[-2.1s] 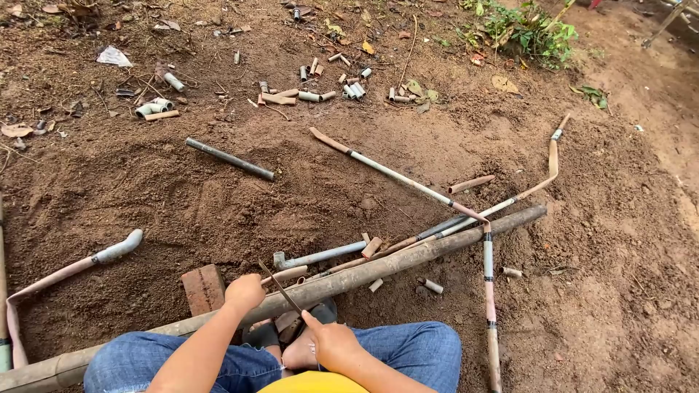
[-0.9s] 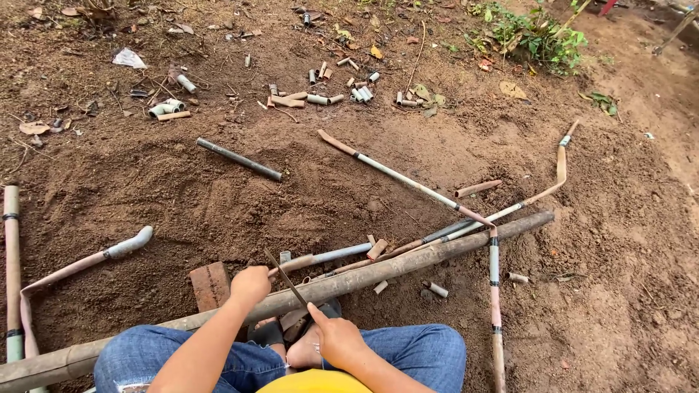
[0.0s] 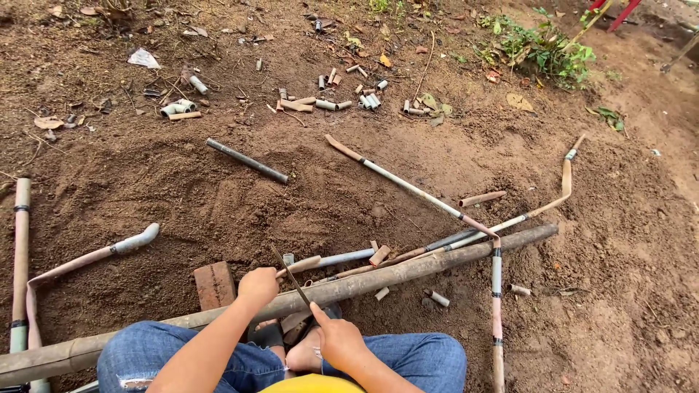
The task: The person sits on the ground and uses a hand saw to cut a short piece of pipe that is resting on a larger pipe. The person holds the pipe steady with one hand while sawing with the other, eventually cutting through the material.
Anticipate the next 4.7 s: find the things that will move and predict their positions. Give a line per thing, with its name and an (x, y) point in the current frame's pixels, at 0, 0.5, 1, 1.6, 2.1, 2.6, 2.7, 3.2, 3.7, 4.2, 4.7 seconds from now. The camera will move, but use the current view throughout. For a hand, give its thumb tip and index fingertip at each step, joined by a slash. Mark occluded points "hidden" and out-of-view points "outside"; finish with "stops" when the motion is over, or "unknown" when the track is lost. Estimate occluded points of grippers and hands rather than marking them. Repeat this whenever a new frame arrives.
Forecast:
thin hand saw blade: (294, 281) (294, 278) (294, 275) (292, 275) (292, 274) (285, 270) (286, 270) (292, 264) (298, 266) stops
short tan pipe piece: (292, 269) (293, 267) (294, 266) (290, 261) (283, 255) (278, 250) (279, 251) (291, 253) (298, 256) (292, 252) (289, 250)
left hand: (278, 280)/(272, 283) (278, 278)/(273, 284) (281, 279)/(275, 282) (274, 274)/(269, 277) (266, 269)/(264, 272) (264, 263)/(259, 269) (266, 265)/(260, 270) (276, 265)/(270, 268) (281, 269)/(277, 276) (277, 264)/(271, 267) (277, 264)/(271, 268)
right hand: (323, 335)/(316, 304) (323, 330)/(315, 300) (324, 329)/(317, 299) (321, 328)/(315, 299) (323, 324)/(315, 295) (320, 325)/(311, 295) (320, 324)/(312, 296) (322, 317)/(315, 288) (328, 317)/(320, 288) stops

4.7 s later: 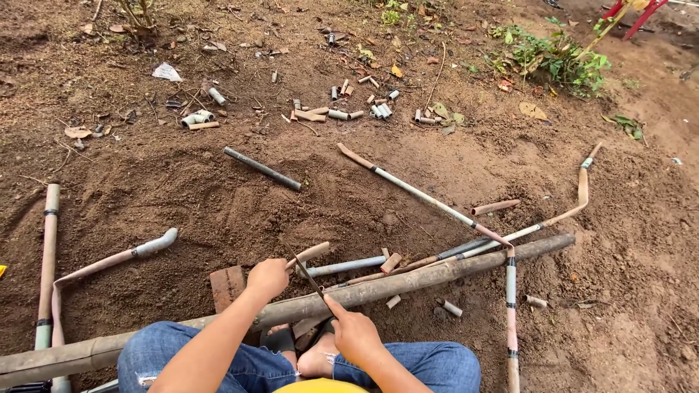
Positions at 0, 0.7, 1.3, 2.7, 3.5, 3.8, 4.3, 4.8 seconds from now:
short tan pipe piece: (300, 257) (291, 250) (298, 263) (309, 260) (309, 259) (315, 265) (307, 257) (304, 250)

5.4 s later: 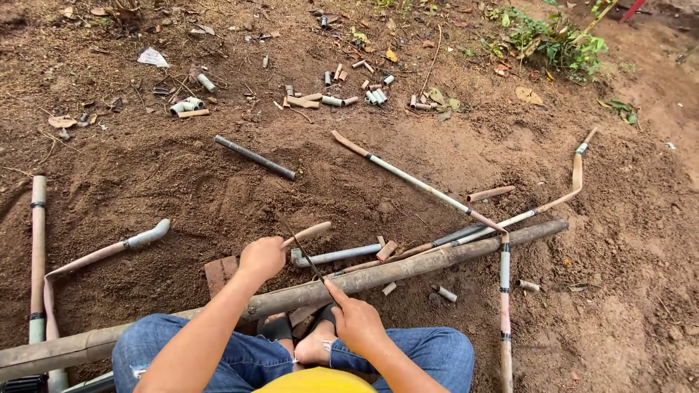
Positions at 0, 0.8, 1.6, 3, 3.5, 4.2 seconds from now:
thin hand saw blade: (304, 251) (302, 256) (297, 260) (304, 257) (312, 270) (295, 255)
short tan pipe piece: (299, 237) (291, 230) (284, 230) (309, 250) (310, 256) (301, 251)
left hand: (281, 248)/(277, 253) (275, 246)/(270, 252) (269, 246)/(264, 253) (296, 262)/(292, 266) (293, 270)/(286, 274) (283, 266)/(278, 270)

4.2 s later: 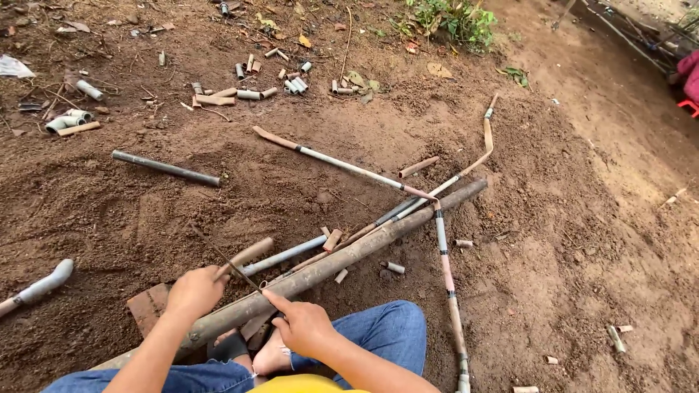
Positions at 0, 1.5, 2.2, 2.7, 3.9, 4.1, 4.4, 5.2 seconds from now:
thin hand saw blade: (232, 265) (235, 259) (235, 261) (232, 266) (229, 280) (232, 280) stops
short tan pipe piece: (240, 259) (270, 276) (246, 259) (246, 262) (262, 283) (244, 274) (244, 275) (240, 269)
left hand: (222, 278)/(217, 284) (251, 294)/(245, 297) (231, 282)/(228, 286) (228, 283)/(224, 287) (241, 311)/(243, 305) (226, 300)/(220, 303) (225, 297)/(220, 302) (217, 292)/(216, 297)
right hand: (280, 321)/(267, 290) (277, 321)/(268, 287) (281, 322)/(269, 288) (284, 328)/(272, 294) (275, 335)/(264, 304) (280, 335)/(268, 305) (281, 336)/(270, 303) (269, 337)/(262, 301)

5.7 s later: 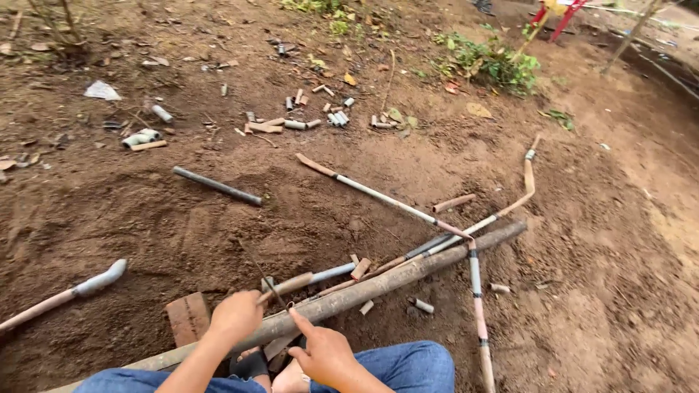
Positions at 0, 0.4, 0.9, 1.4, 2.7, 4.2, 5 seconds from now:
short tan pipe piece: (283, 287) (272, 269) (274, 266) (292, 279) (291, 290) (276, 271) (266, 268)
left hand: (261, 304)/(256, 311) (253, 287)/(247, 292) (255, 283)/(250, 289) (271, 297)/(266, 302) (268, 306)/(265, 308) (252, 294)/(251, 295) (243, 289)/(241, 294)

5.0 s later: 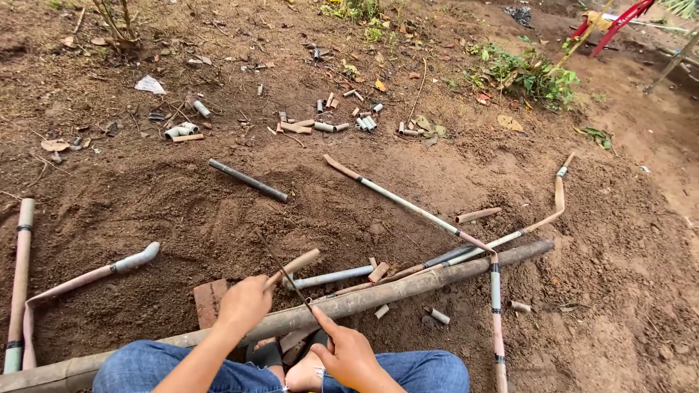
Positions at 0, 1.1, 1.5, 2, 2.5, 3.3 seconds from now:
thin hand saw blade: (296, 288) (288, 260) (296, 280) (293, 274) (312, 291) (313, 294)
short tan pipe piece: (289, 269) (280, 221) (273, 226) (288, 241) (305, 256) (316, 264)
left hand: (267, 287)/(265, 292) (257, 246)/(257, 240) (249, 247)/(251, 242) (274, 249)/(264, 263) (289, 269)/(277, 270) (297, 281)/(292, 274)
right hand: (318, 349)/(314, 308) (324, 322)/(316, 292) (330, 333)/(326, 304) (341, 333)/(336, 317) (342, 332)/(335, 313) (332, 332)/(326, 312)

